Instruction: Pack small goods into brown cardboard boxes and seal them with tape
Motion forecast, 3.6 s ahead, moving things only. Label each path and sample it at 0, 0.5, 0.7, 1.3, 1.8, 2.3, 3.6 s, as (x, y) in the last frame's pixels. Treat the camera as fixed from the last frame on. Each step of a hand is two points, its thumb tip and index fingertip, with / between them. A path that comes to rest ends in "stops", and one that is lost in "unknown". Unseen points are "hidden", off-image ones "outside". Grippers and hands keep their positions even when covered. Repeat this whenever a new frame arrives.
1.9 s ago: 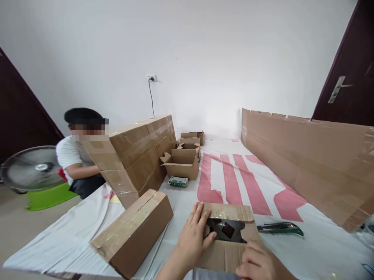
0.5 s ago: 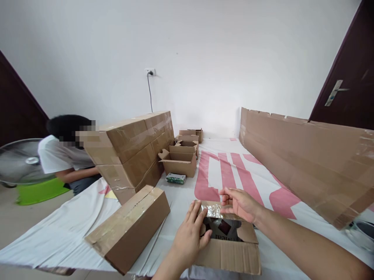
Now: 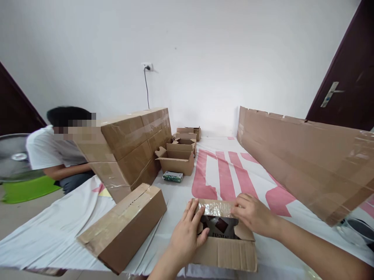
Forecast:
green utility knife: hidden (267, 224) (264, 208) (241, 214) (232, 211) (225, 195) (211, 199)
left hand: (203, 227)/(205, 209) (204, 226)/(205, 208) (204, 226)/(205, 209) (205, 226)/(206, 209) (206, 228)/(205, 209) (206, 228)/(205, 209) (212, 210)/(208, 205)
right hand: (240, 210)/(233, 213) (276, 229)/(266, 226) (269, 212)/(259, 205) (252, 221)/(235, 212) (245, 219)/(230, 210) (232, 205)/(221, 191) (213, 204)/(209, 198)

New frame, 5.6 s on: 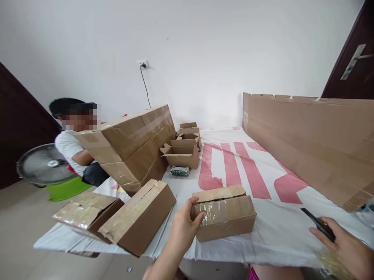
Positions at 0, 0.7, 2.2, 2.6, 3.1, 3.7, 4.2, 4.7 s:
small cardboard box with notched flaps: (225, 213) (223, 213) (218, 219) (219, 212) (219, 215) (195, 178) (196, 174) (196, 174)
green utility knife: (320, 226) (250, 247) (279, 231) stops
white packet with brown squares: (221, 212) (221, 212) (221, 212) (221, 212) (212, 212) (245, 191) (243, 220) (247, 169)
left hand: (201, 212)/(198, 200) (204, 210)/(200, 211) (200, 221)/(205, 220) (206, 221)/(201, 203) (199, 229)/(199, 215) (180, 190)/(180, 184) (226, 214)/(227, 207) (236, 179)/(231, 168)
right hand: (312, 227)/(312, 224) (251, 251)/(246, 240) unknown

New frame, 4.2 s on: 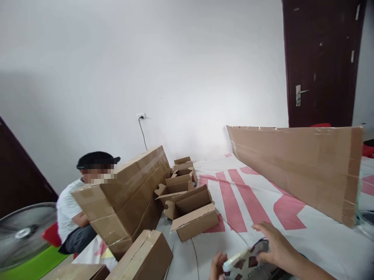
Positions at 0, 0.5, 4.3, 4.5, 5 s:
white packet with brown squares: (248, 263) (241, 197) (178, 210) stops
left hand: (228, 258)/(230, 249) (232, 211)/(226, 199) (180, 218)/(171, 214) (178, 222)/(171, 218) outside
right hand: (260, 257)/(250, 232) (254, 194)/(254, 197) unknown

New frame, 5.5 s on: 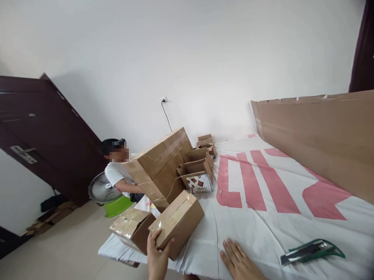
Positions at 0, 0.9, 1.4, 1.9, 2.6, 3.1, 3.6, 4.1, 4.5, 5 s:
green utility knife: (313, 252) (313, 252) (313, 252) (313, 252) (313, 252) (305, 255) (240, 210) (236, 209) (238, 210) (234, 211)
long taped cardboard box: (177, 223) (221, 225) (221, 228) (215, 226) (234, 227) (246, 229) (250, 231) stops
cardboard box with glossy tape: (132, 229) (132, 229) (144, 238) (166, 232) stops
left hand: (172, 236)/(161, 231) (157, 229)/(147, 222) (133, 251)/(130, 243) (151, 255)/(154, 238) (218, 238)/(218, 226) (214, 226)/(212, 216) (213, 228)/(210, 213) stops
right hand: (227, 271)/(218, 254) (222, 197)/(218, 191) (226, 207)/(223, 199) (238, 210)/(234, 211) unknown

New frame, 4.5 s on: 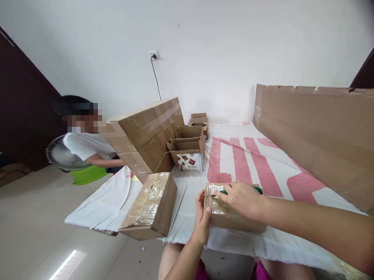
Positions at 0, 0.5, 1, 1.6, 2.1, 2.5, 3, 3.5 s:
green utility knife: (235, 191) (231, 192) (234, 192) (247, 194) (236, 192) (252, 192) (288, 202) (294, 218)
left hand: (207, 206)/(203, 192) (207, 206)/(204, 192) (208, 206)/(204, 192) (211, 205)/(207, 192) (211, 205)/(209, 191) (211, 204)/(210, 192) (210, 204)/(208, 191) (216, 217)/(215, 208)
right hand: (230, 198)/(220, 195) (227, 197)/(215, 192) (229, 200)/(219, 195) (242, 201)/(228, 196) (236, 197)/(221, 191) (255, 200)/(236, 191) (306, 202)/(274, 197) (298, 225)/(282, 208)

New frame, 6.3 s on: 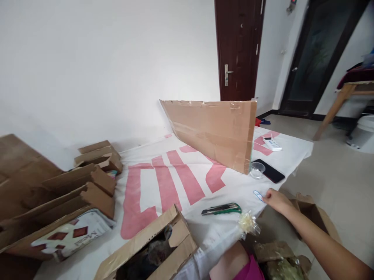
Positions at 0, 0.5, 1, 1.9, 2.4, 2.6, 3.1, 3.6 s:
long taped cardboard box: hidden hidden (153, 271) (148, 268) (158, 251) (164, 249) (134, 246) (104, 242)
colorful blue printed packet: (153, 254) (153, 254) (153, 254) (153, 254) (145, 261) (152, 256) (161, 227) (185, 240)

